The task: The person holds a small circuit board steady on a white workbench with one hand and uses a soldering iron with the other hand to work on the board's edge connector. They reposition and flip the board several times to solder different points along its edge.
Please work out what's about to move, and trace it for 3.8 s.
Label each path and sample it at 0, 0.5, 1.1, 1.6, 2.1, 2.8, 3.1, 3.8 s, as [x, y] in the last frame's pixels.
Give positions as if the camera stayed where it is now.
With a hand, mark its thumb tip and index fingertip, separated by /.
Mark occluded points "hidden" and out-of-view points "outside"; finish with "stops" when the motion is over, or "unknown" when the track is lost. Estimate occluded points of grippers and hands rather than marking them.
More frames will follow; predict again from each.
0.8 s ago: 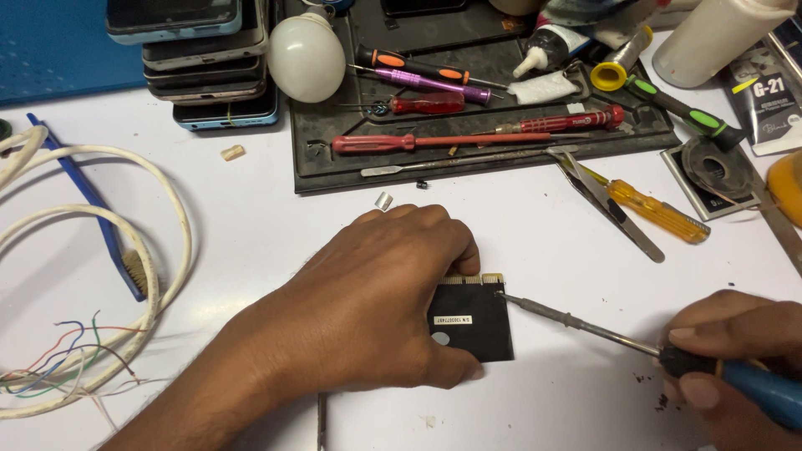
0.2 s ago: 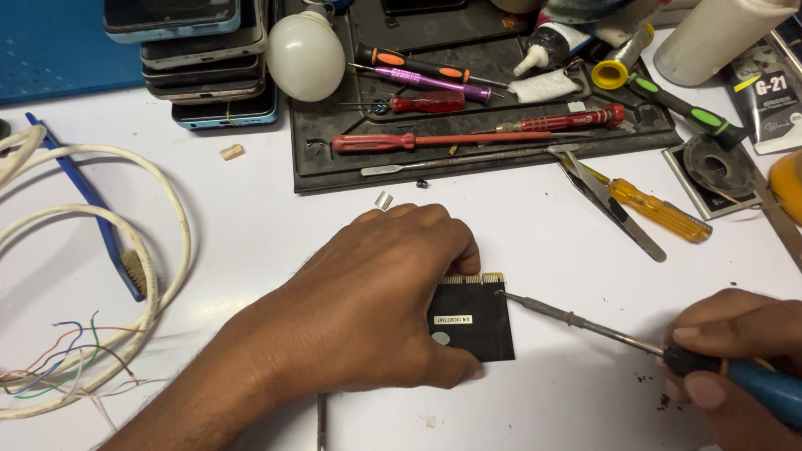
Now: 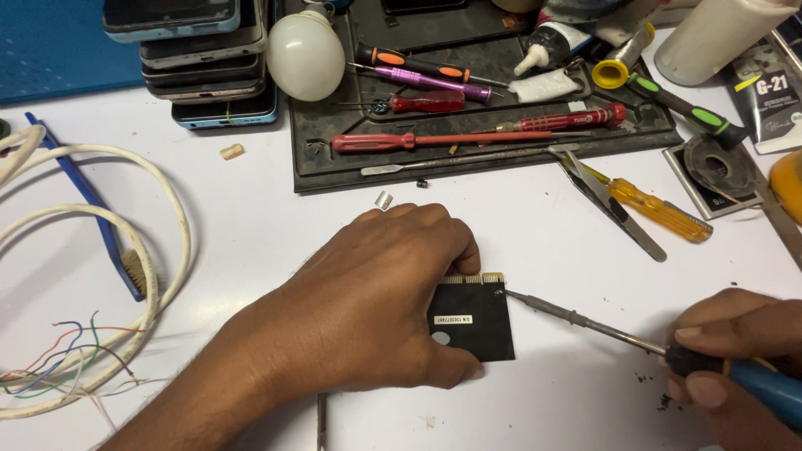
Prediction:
soldering iron with blue handle: [668, 355] [668, 355] [668, 355] [670, 357] [665, 353] [646, 383] [625, 388] [639, 407]
right hand: [682, 345]/[692, 324] [681, 351]/[682, 325] [685, 348]/[689, 326] [685, 342]/[695, 323] [688, 345]/[685, 319] [645, 414]/[641, 377] [608, 420]/[630, 395] [624, 450]/[654, 442]

